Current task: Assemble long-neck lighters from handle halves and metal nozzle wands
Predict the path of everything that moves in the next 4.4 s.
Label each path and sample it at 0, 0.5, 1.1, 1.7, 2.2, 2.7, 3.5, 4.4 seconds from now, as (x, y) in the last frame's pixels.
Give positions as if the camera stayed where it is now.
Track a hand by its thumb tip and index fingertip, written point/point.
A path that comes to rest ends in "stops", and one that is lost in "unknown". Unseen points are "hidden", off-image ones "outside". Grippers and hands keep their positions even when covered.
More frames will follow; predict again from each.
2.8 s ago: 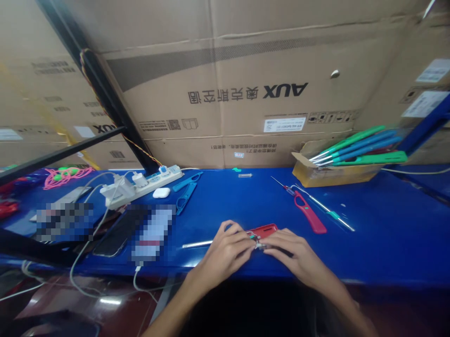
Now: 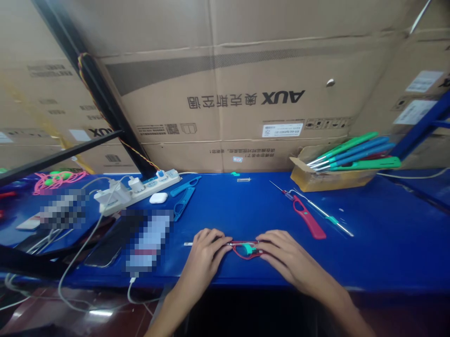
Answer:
red handle half cover: (309, 218) (309, 218) (309, 218) (309, 218) (309, 218) (309, 218) (309, 218) (319, 237)
right hand: (263, 257)/(250, 247) (264, 258)/(254, 243) (270, 248)/(260, 245) (271, 249)/(259, 248) (268, 252)/(259, 249) (267, 256)/(262, 252) (273, 248)/(265, 235) (325, 246)/(324, 232)

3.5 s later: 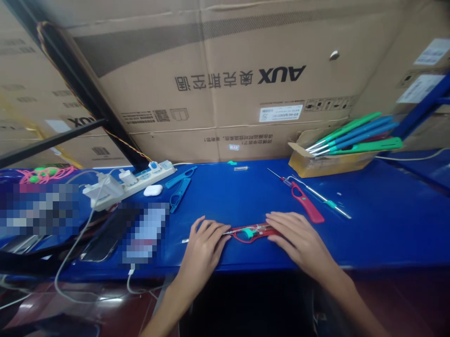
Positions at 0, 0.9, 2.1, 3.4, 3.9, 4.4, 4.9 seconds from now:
red handle half cover: (307, 204) (318, 221) (258, 230) (260, 226) (260, 225) (259, 230) (259, 233)
left hand: (228, 234)/(234, 229) (228, 234)/(233, 232) (230, 235)/(233, 227) (243, 246)/(247, 231) (243, 244)/(251, 234) (231, 236)/(231, 221) (230, 235)/(233, 230)
right hand: (272, 235)/(263, 222) (324, 230)/(322, 216) (271, 235)/(260, 223) (277, 231)/(265, 219) (276, 231)/(263, 220) (274, 237)/(265, 225) (272, 240)/(263, 227)

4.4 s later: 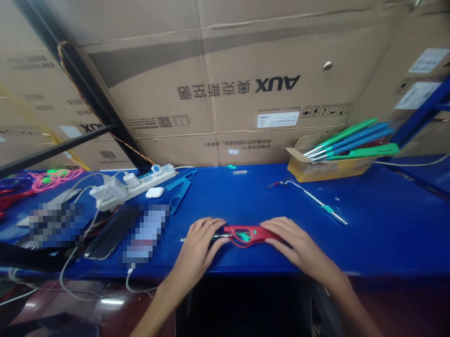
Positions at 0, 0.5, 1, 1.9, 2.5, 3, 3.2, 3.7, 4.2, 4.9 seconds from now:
left hand: (227, 238)/(227, 223) (226, 237)/(230, 233) (225, 237)/(230, 231) (226, 235)/(230, 233) (226, 235)/(230, 234) (227, 235)/(232, 232) (229, 238)/(232, 234) (234, 237)/(237, 236) (232, 235)/(236, 234) (230, 235)/(234, 232)
right hand: (269, 240)/(260, 229) (267, 243)/(258, 230) (266, 242)/(257, 230) (264, 245)/(257, 233) (264, 240)/(256, 231) (264, 241)/(256, 233) (265, 244)/(258, 234) (264, 246)/(256, 230) (265, 244)/(260, 238) (265, 245)/(259, 231)

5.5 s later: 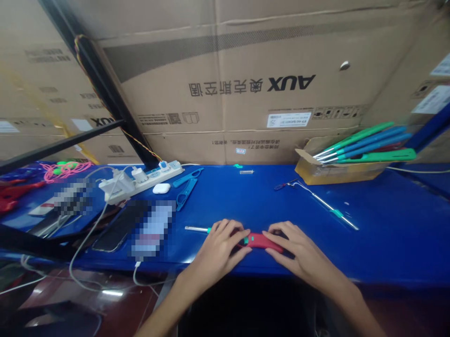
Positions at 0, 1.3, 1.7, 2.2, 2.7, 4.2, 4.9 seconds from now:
red lighter body with metal nozzle wand: (252, 241) (249, 238) (254, 232) (256, 231) (255, 234) (261, 236) (251, 235)
left hand: (250, 250)/(252, 235) (211, 235)/(212, 227) (225, 232)/(228, 229) (236, 231)/(238, 229) (237, 235)/(238, 233) (245, 234)/(246, 237) (240, 241)/(247, 219)
right hand: (270, 250)/(261, 237) (270, 242)/(255, 234) (269, 235)/(256, 223) (254, 233)/(250, 224) (251, 237)/(252, 228) (251, 237)/(256, 236) (264, 242)/(262, 239)

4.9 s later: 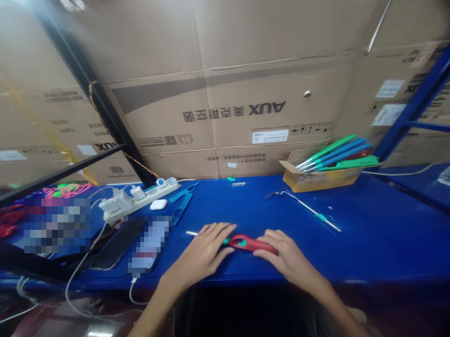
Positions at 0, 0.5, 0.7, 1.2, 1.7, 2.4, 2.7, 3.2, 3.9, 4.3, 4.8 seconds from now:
red lighter body with metal nozzle wand: (243, 243) (248, 247) (250, 246) (254, 246) (252, 245) (253, 248) (253, 248) (254, 249) (246, 247) stops
red handle half cover: (252, 244) (255, 247) (255, 246) (259, 247) (259, 246) (261, 250) stops
left hand: (233, 249)/(238, 228) (247, 253)/(250, 242) (248, 253)/(253, 238) (247, 253)/(259, 241) (254, 249)/(257, 237) (256, 252)/(260, 248) (250, 251)/(260, 249) (261, 257)/(264, 249) stops
right hand: (255, 249)/(254, 247) (264, 254)/(258, 244) (264, 253)/(257, 243) (266, 247)/(260, 243) (266, 254)/(263, 241) (264, 257)/(260, 249) (264, 255)/(258, 252) (269, 259)/(258, 251) (341, 208)/(343, 208) (330, 215)/(331, 216) (333, 206)/(336, 209)

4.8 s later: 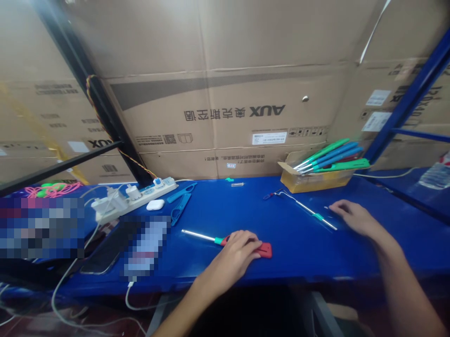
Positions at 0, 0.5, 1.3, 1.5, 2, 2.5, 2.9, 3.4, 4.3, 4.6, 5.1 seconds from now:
small purple screwdriver: (269, 197) (269, 197) (269, 197) (269, 197) (268, 196) (274, 203) (282, 213) (281, 224) (282, 223) (279, 228) (275, 226)
right hand: (329, 205)/(331, 209) (284, 226)/(282, 228) (270, 244)/(267, 252) (269, 247)/(263, 248) (273, 202)/(263, 199) (261, 190)/(254, 178) (281, 221)/(283, 202) (281, 228)/(284, 210) (280, 229)/(284, 210) (279, 230)/(280, 210) (281, 225)/(275, 207)

